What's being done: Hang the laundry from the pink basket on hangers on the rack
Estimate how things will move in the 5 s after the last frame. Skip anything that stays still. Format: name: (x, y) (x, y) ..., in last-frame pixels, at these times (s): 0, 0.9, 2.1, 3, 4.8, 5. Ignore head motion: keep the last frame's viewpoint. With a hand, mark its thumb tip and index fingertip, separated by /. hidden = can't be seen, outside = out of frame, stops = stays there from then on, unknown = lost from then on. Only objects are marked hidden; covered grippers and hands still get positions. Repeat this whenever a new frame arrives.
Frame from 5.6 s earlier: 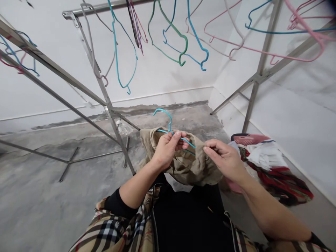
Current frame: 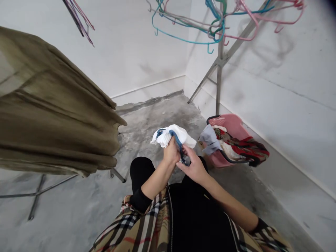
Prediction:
white top with blue trim: (173, 137) (163, 154) (168, 150) (176, 147) (139, 148) (136, 146)
white wire hanger: hidden hidden hidden hidden (176, 99) (198, 125)
left hand: (175, 131)/(173, 129) (163, 162)/(163, 156) (146, 126)/(151, 120) (150, 129)/(153, 126) (129, 124)/(130, 127) (128, 122)/(128, 123)
right hand: (179, 163)/(182, 146) (175, 142)/(175, 138) (189, 138)/(191, 137) (196, 127)/(188, 125) (222, 117)/(217, 117) (239, 143)/(234, 141)

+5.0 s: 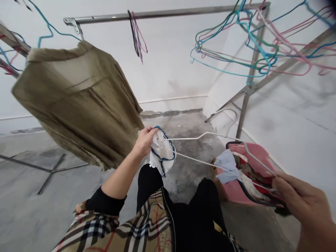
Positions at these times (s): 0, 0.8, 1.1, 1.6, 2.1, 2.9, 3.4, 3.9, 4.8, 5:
olive green shirt: (79, 105) (79, 105) (79, 105) (79, 105) (79, 105) (79, 105) (79, 105) (79, 105) (77, 120) (78, 128)
turquoise hanger: (51, 34) (51, 34) (51, 34) (51, 34) (51, 34) (51, 34) (51, 34) (51, 34) (44, 35) (38, 36)
white top with blue trim: (161, 152) (176, 162) (179, 160) (172, 163) (178, 161) (187, 161) (203, 153) (161, 84) (125, 106) (122, 110)
white wire hanger: (223, 147) (196, 145) (207, 141) (211, 146) (180, 145) (178, 139) (185, 114) outside (54, 10) (47, 11)
left hand: (160, 128)/(158, 129) (177, 138)/(179, 132) (184, 139)/(184, 133) (188, 145)/(190, 139) (165, 147)/(169, 141) (164, 141)/(165, 138) (140, 127)/(140, 124) (159, 157)/(158, 150) (1, 69)/(3, 62) outside
right hand: (273, 178)/(266, 175) (230, 167)/(223, 164) (219, 159)/(223, 154) (192, 158)/(193, 156) (219, 158)/(217, 157) (223, 161)/(216, 155) (248, 139)/(241, 139) (182, 21)/(180, 19) (101, 55)/(96, 50) (90, 59)/(87, 55)

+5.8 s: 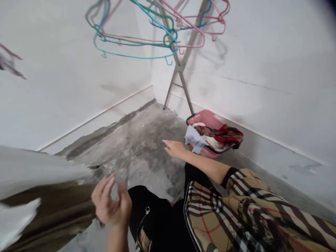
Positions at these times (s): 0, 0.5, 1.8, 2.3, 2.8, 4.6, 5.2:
red and black patterned top: (223, 134) (221, 128) (217, 146) (155, 155) (140, 213) hidden hidden
turquoise hanger: (135, 42) (135, 42) (135, 42) (135, 42) (135, 42) (135, 42) (123, 22)
left hand: (121, 183)/(113, 178) (162, 164)/(161, 159) (161, 159)/(161, 156) (93, 153)/(94, 148) (115, 147)/(118, 143) unknown
right hand: (166, 148)/(163, 141) (225, 138)/(225, 137) (238, 69)/(238, 70) (210, 81)/(202, 81) (174, 123)/(170, 106) (177, 58)/(178, 52) (136, 18)/(139, 19)

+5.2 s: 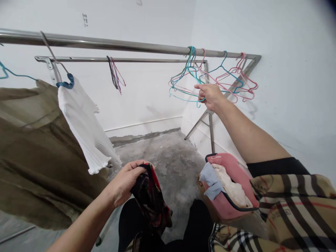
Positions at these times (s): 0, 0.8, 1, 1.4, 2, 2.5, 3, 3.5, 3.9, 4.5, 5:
red and black patterned top: (151, 196) (148, 192) (150, 185) (158, 185) (172, 190) (166, 195) (163, 193) (165, 187) (168, 181) (195, 184) (189, 186)
turquoise hanger: (188, 85) (194, 192) (202, 191) (199, 193) (201, 173) (207, 167) (178, 159) (173, 162) (170, 155) (191, 143) (193, 144)
left hand: (153, 170)/(153, 168) (147, 159)/(148, 156) (153, 154)/(151, 156) (164, 160)/(165, 161) (171, 164)/(177, 159) (172, 163)/(177, 157) (151, 166)/(153, 159) (139, 168)/(145, 162) (143, 162)/(143, 157) (139, 161)/(141, 159) (133, 154)/(134, 152)
right hand: (197, 87)/(199, 88) (202, 185)/(199, 182) (220, 186)/(212, 185) (206, 186)/(198, 187) (206, 163)/(199, 160) (174, 193)/(171, 185) (194, 185)/(192, 184) (205, 180)/(203, 179) (212, 168)/(209, 156) (236, 160)/(233, 158) (235, 164)/(231, 160)

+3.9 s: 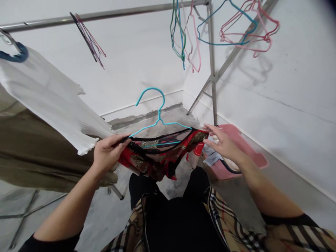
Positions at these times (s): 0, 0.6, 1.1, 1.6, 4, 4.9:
red and black patterned top: (160, 155) (188, 155) (184, 155) (176, 140) (103, 105) (103, 105)
turquoise hanger: (160, 130) (181, 116) (185, 118) (155, 85) hidden hidden
left hand: (129, 140)/(130, 135) (128, 139)/(131, 137) (119, 133)/(123, 131) (131, 136)/(122, 124) (191, 156)/(188, 156) unknown
right hand: (204, 140)/(203, 128) (230, 129)/(228, 128) (230, 134)/(226, 130) (208, 108)/(204, 108) unknown

